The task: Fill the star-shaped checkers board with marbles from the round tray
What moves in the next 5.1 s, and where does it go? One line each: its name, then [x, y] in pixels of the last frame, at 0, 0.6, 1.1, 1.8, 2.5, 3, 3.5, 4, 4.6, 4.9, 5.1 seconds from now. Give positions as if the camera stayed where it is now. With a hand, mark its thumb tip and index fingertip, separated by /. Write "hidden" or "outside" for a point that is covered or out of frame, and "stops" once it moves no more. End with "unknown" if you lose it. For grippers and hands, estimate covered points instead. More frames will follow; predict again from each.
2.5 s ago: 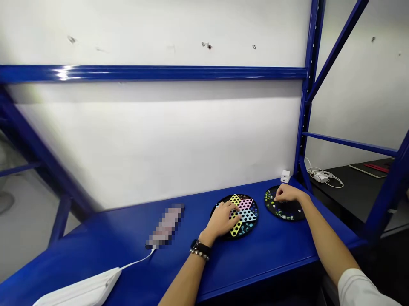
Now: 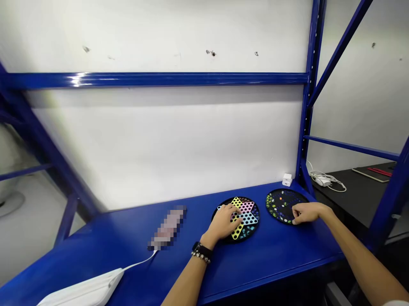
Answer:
left hand: [241, 218]/[241, 215] [240, 218]/[241, 215] [241, 218]/[240, 215] [241, 218]/[240, 215] [240, 218]/[241, 215] [240, 219]/[241, 215] [240, 218]/[241, 215] [240, 218]/[241, 215] [237, 209]/[237, 208] [234, 205]/[234, 207] [231, 202]/[231, 205]
right hand: [296, 223]/[299, 220] [292, 195]/[294, 196] [277, 220]/[283, 217] [274, 182]/[276, 190] unknown

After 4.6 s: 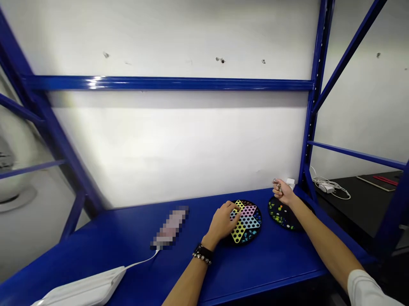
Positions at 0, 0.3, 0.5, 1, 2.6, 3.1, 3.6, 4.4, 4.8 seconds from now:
left hand: [240, 213]/[240, 212] [237, 208]/[237, 210] [234, 206]/[234, 209] [229, 204]/[228, 210] [233, 206]/[232, 212] stops
right hand: [275, 180]/[274, 185] [257, 185]/[260, 192] [229, 194]/[234, 200] [226, 207]/[225, 205] unknown

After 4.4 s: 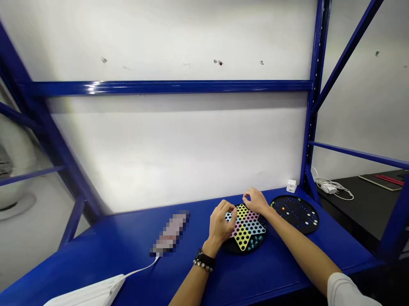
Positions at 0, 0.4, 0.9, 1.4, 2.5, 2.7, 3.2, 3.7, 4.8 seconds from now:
right hand: [245, 198]/[244, 200] [275, 206]/[270, 205] [274, 209]/[274, 207] [273, 215]/[275, 215] [271, 203]/[275, 205] [274, 193]/[277, 198] [277, 187]/[275, 194] [271, 207]/[278, 209] [273, 216]/[274, 216]

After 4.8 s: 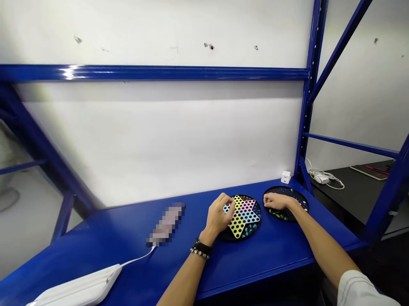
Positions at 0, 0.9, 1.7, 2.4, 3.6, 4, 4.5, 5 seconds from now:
handful of yellow marbles: hidden [268, 195] hidden hidden hidden hidden hidden [225, 234]
left hand: [232, 202]/[232, 207] [233, 202]/[233, 207] [233, 202]/[233, 208] [232, 201]/[233, 207] [218, 198]/[222, 206] [220, 198]/[223, 205] [221, 198]/[223, 206] [224, 199]/[226, 207]
right hand: [267, 206]/[267, 206] [266, 193]/[270, 198] [278, 208]/[283, 213] [274, 207]/[274, 208] [218, 235]/[217, 231] [213, 248]/[212, 238] [205, 263]/[205, 238] [283, 185]/[283, 182]

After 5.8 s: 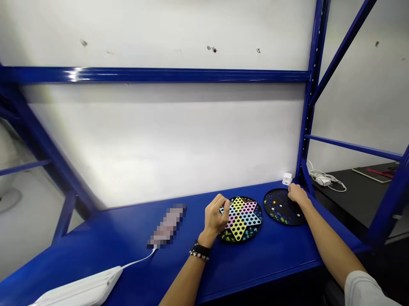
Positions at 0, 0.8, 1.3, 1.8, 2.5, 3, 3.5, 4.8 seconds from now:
left hand: [227, 201]/[228, 209] [228, 201]/[230, 210] [228, 202]/[230, 210] [227, 201]/[229, 209] [210, 202]/[216, 201] [213, 202]/[218, 201] [215, 202]/[221, 203] [221, 199]/[226, 203]
right hand: [292, 193]/[289, 191] [270, 217]/[271, 219] [271, 205]/[273, 211] [263, 204]/[262, 201] [213, 218]/[212, 211] [209, 219]/[209, 214] [208, 222]/[205, 213] [271, 207]/[266, 208]

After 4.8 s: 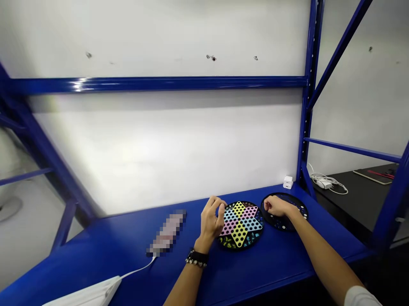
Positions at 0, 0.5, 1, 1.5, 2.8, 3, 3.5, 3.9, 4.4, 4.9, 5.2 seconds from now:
round black tray with printed game-board underside: [284, 212] [284, 212] [284, 212] [284, 211] [239, 224] [240, 224] [240, 224] [240, 222] [250, 222] [276, 178] [280, 204]
left hand: [222, 204]/[227, 207] [214, 202]/[220, 206] [216, 203]/[221, 206] [217, 202]/[222, 206] [220, 211]/[222, 212] [228, 215]/[228, 207] [235, 218]/[231, 207] [225, 210]/[219, 212] [223, 201]/[224, 202] [229, 209]/[229, 209] [229, 209]/[229, 209]
right hand: [273, 211]/[267, 211] [229, 214]/[225, 216] [218, 223]/[221, 226] [273, 223]/[271, 216] [248, 200]/[248, 200] [242, 219]/[241, 205] [240, 225]/[240, 208] [250, 208]/[253, 197] [260, 189]/[258, 187] [277, 181]/[277, 178] [269, 211]/[264, 214]

